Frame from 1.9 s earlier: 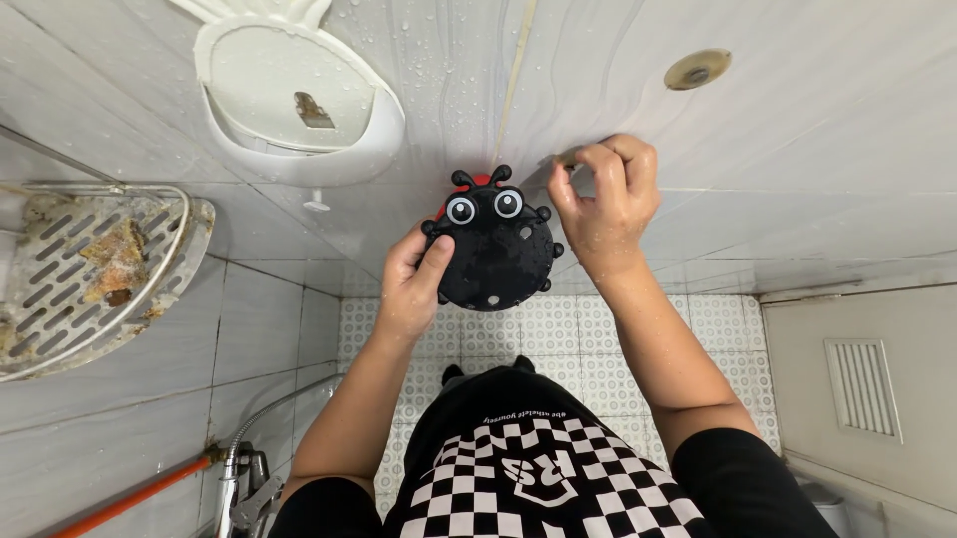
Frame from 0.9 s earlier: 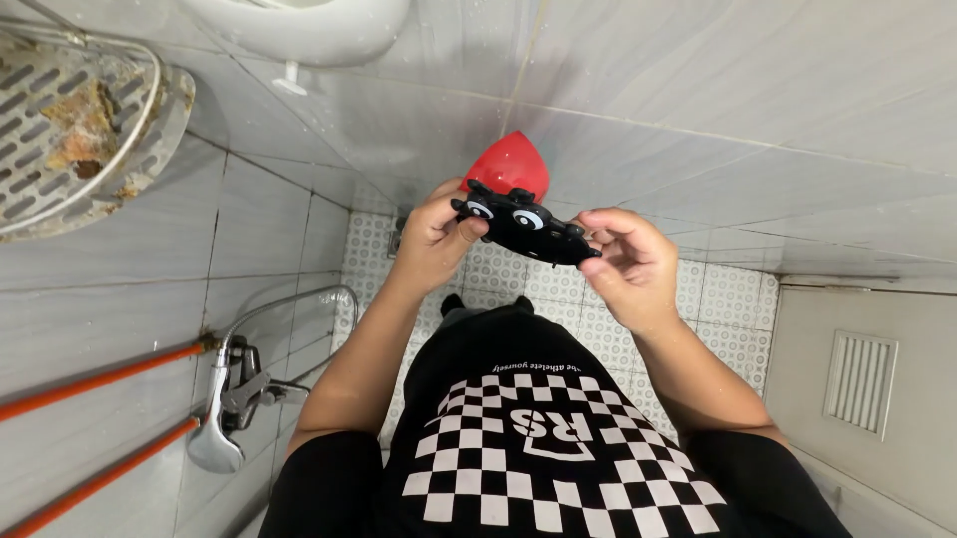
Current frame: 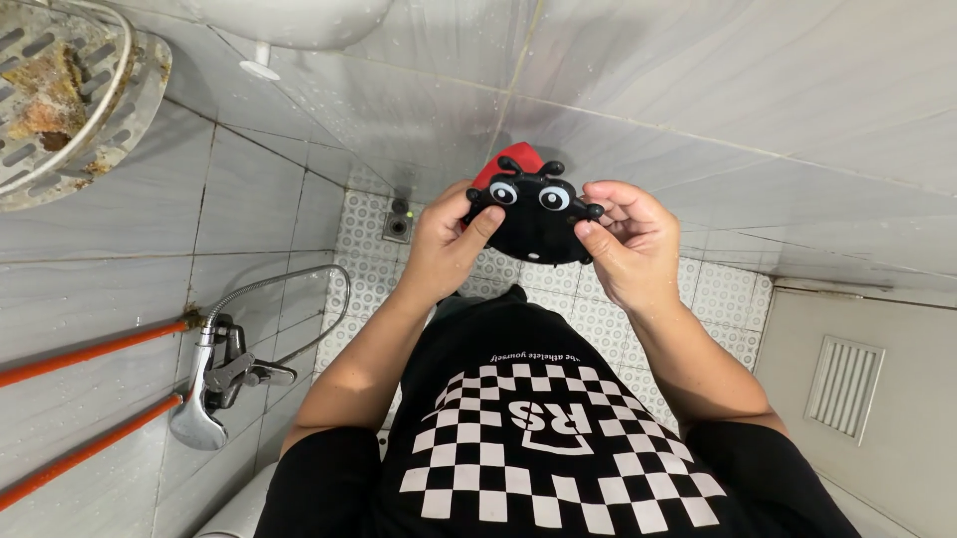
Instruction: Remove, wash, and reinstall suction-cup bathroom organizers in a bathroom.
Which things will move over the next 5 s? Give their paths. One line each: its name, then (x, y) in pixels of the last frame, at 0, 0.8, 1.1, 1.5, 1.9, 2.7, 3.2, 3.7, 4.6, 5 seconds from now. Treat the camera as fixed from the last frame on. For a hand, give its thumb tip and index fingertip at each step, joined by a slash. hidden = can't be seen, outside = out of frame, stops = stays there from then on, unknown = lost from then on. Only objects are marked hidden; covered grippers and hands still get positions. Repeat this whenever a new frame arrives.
black ladybug backplate with eyes: (534, 218) (521, 214) (516, 202) (516, 191) (517, 190) (510, 205) (520, 190) (537, 183) (577, 134) (568, 136)
red spotted ladybug shell: (510, 161) (499, 163) (459, 162) (499, 268) (509, 262) (507, 260) (514, 255) (549, 261) (584, 224) (571, 227)
translucent suction cup: hidden hidden (534, 236) (534, 232) (531, 232) (523, 236) (535, 229) (556, 228) (597, 193) (587, 197)
translucent suction cup: outside outside outside outside outside outside outside outside outside (759, 20)
left hand: (500, 210)/(506, 198) (488, 207)/(494, 202) (484, 206)/(472, 179) (490, 232)/(504, 218) (492, 236)/(501, 224) (500, 246)/(503, 237) (506, 238)/(513, 231) (516, 232)/(529, 211) (542, 196)/(565, 180) (534, 194)/(554, 174)
right hand: (581, 228)/(590, 191) (568, 230)/(583, 195) (555, 239)/(562, 243) (543, 234)/(548, 229) (535, 243)/(565, 199) (524, 234)/(549, 187) (542, 235)/(561, 169) (619, 180)/(664, 134) outside (765, 7)/outside

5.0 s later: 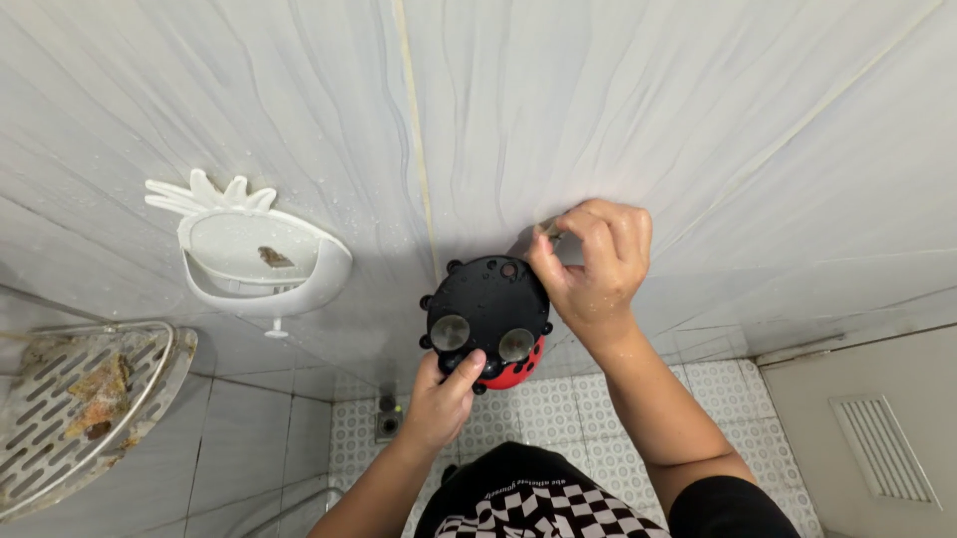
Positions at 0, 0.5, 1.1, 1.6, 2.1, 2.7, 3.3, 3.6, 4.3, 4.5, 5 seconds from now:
black ladybug backplate with eyes: (487, 309) (484, 362) (501, 383) (497, 388) (487, 357) (508, 338) (490, 347) (488, 348) (467, 335) (458, 335) (433, 340)
red spotted ladybug shell: (513, 371) (496, 425) (491, 443) (491, 431) (491, 420) (482, 395) (487, 444) (496, 434) (496, 422) (492, 416) (474, 400)
translucent suction cup: (516, 345) (505, 397) (512, 418) (502, 416) (500, 392) hidden hidden hidden hidden hidden hidden
translucent suction cup: (552, 230) (517, 321) (531, 355) (528, 366) (516, 331) hidden hidden hidden hidden hidden hidden
left hand: (477, 355)/(488, 337) (469, 401)/(483, 388) (483, 420)/(490, 416) (482, 419)/(484, 399) (472, 392)/(482, 381) (437, 401)/(478, 403) (471, 384)/(476, 362) (471, 372)/(481, 362) (454, 364)/(468, 355) (448, 363)/(460, 352) (421, 373)/(438, 358)
right hand: (549, 226)/(565, 221) (515, 333)/(526, 327) (528, 350)/(537, 326) (525, 361)/(520, 351) (531, 346)/(525, 319) (539, 354)/(523, 341) (523, 354)/(512, 354) (519, 361)/(509, 356) (531, 440)/(504, 408) (519, 473)/(494, 408) (498, 430)/(489, 394)

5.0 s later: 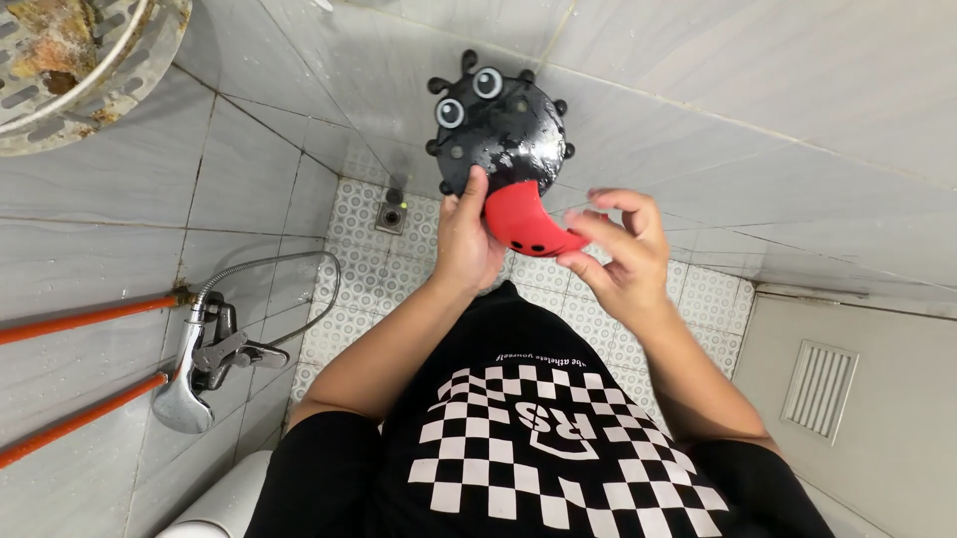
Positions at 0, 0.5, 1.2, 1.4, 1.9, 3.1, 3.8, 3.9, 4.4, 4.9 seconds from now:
black ladybug backplate with eyes: (499, 134) (543, 191) (542, 157) (544, 157) (554, 162) (588, 201) (572, 188) (574, 192) (583, 198) (577, 216)
red spotted ladybug shell: (528, 223) (582, 250) (610, 257) (600, 259) (610, 251) (611, 237) (599, 219) (595, 222) (598, 228) (591, 236)
left hand: (474, 170)/(497, 161) (523, 232)/(537, 248) (522, 205)/(545, 192) (525, 204)/(548, 190) (533, 207)/(555, 190) (541, 227)/(580, 186) (538, 222)/(570, 173) (545, 227)/(572, 174) (537, 237)/(581, 181) (524, 311)/(578, 192)
right hand: (545, 264)/(555, 222) (590, 295)/(629, 190) (599, 287)/(662, 182) (587, 299)/(660, 190) (586, 289)/(682, 192) (603, 279)/(674, 160) (601, 271)/(657, 152) (602, 270)/(650, 157) (605, 271)/(645, 156) (603, 275)/(621, 163)

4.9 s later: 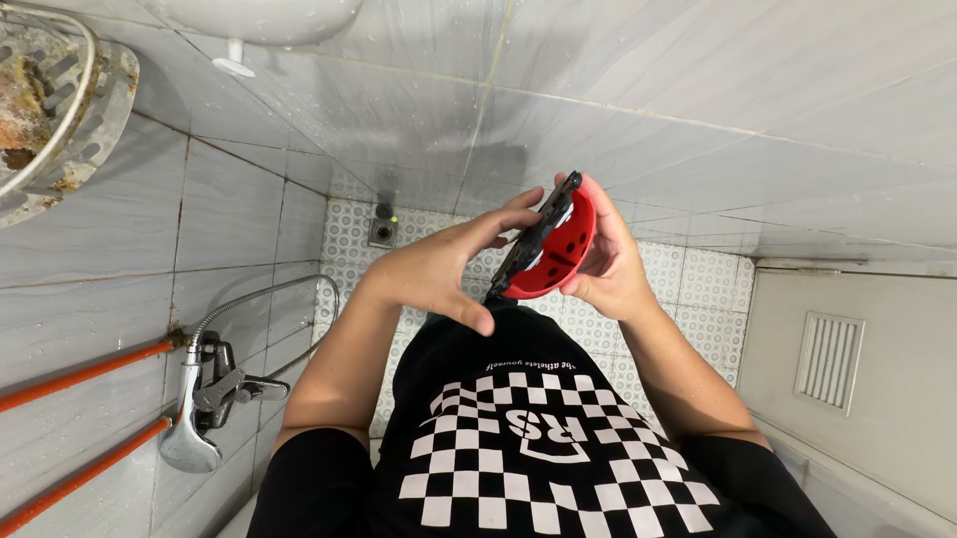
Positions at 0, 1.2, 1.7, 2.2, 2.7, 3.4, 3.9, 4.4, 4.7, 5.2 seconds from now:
black ladybug backplate with eyes: (538, 236) (542, 205) (541, 223) (549, 226) (548, 237) (549, 231) (534, 207) (527, 214) (526, 212) (534, 209)
red spotted ladybug shell: (558, 251) (558, 226) (556, 248) (566, 251) (570, 258) (564, 252) (554, 222) (551, 224) (548, 223) (554, 218)
left hand: (493, 338)/(539, 211) (520, 258)/(550, 168) (484, 285)/(550, 203) (502, 281)/(557, 201) (489, 296)/(554, 218) (480, 276)/(560, 204) (476, 248)/(535, 172) (473, 249)/(532, 186) (486, 241)/(534, 174) (498, 238)/(545, 166)
right hand: (571, 291)/(582, 174) (565, 266)/(584, 168) (507, 289)/(571, 242) (512, 282)/(601, 213) (525, 294)/(613, 183) (512, 272)/(582, 256) (512, 273)/(543, 237) (507, 288)/(540, 255) (504, 282)/(523, 265) (511, 263)/(519, 269)

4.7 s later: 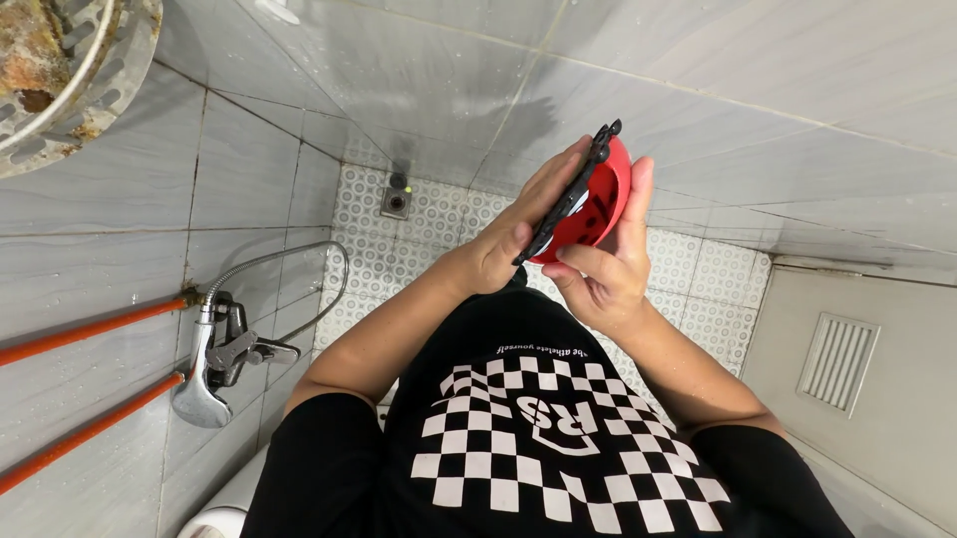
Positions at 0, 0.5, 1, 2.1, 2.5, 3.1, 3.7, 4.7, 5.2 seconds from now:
black ladybug backplate with eyes: (568, 194) (575, 191) (564, 190) (647, 196) (640, 213) (629, 218) (627, 211) (629, 165) (677, 97)
red spotted ladybug shell: (591, 208) (596, 202) (589, 200) (651, 236) (637, 257) (623, 249) (614, 252) (623, 203) (656, 150)
translucent suction cup: hidden hidden hidden (703, 173) (700, 198) (681, 208) (685, 196) hidden hidden
left hand: (525, 222)/(580, 153) (537, 220)/(591, 145) (537, 206)/(580, 134) (592, 279)/(634, 168) (599, 263)/(635, 173) (578, 257)/(619, 197) (585, 256)/(626, 184) (592, 248)/(606, 132) (610, 203)/(587, 55)
right hand: (536, 266)/(558, 249) (543, 246)/(552, 253) (556, 272)/(629, 182) (598, 285)/(751, 157) (601, 280)/(757, 183) (613, 241)/(710, 196) (634, 205)/(654, 169) (610, 225)/(737, 153) (644, 192)/(780, 98)

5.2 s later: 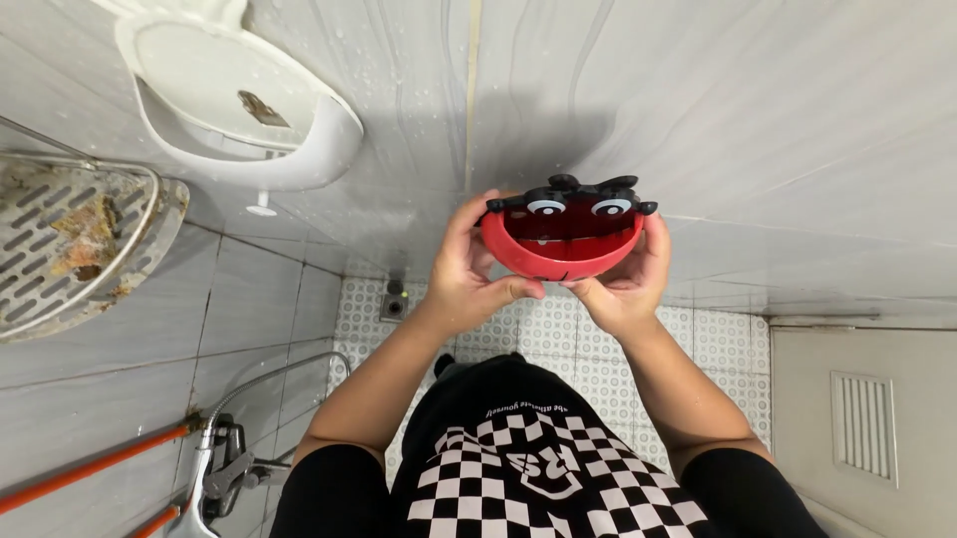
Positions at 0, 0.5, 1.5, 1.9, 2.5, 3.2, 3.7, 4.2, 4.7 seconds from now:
black ladybug backplate with eyes: (568, 214) (579, 151) (595, 97) (590, 100) (592, 102) (593, 108) (589, 114) (596, 105) (594, 105)
red spotted ladybug shell: (562, 253) (568, 205) (579, 162) (575, 162) (577, 163) (578, 167) (574, 172) (580, 166) (578, 165)
left hand: (536, 297)/(494, 195) (556, 249)/(472, 134) (569, 211)/(480, 121) (563, 206)/(475, 121) (558, 204)/(498, 130) (556, 206)/(502, 143) (553, 210)/(501, 149) (555, 206)/(503, 141) (556, 204)/(503, 140)
right hand: (565, 284)/(644, 206) (570, 239)/(665, 154) (574, 204)/(685, 127) (568, 195)/(685, 120) (576, 188)/(654, 145) (563, 203)/(654, 155) (562, 210)/(652, 156) (564, 202)/(657, 151) (562, 203)/(658, 147)

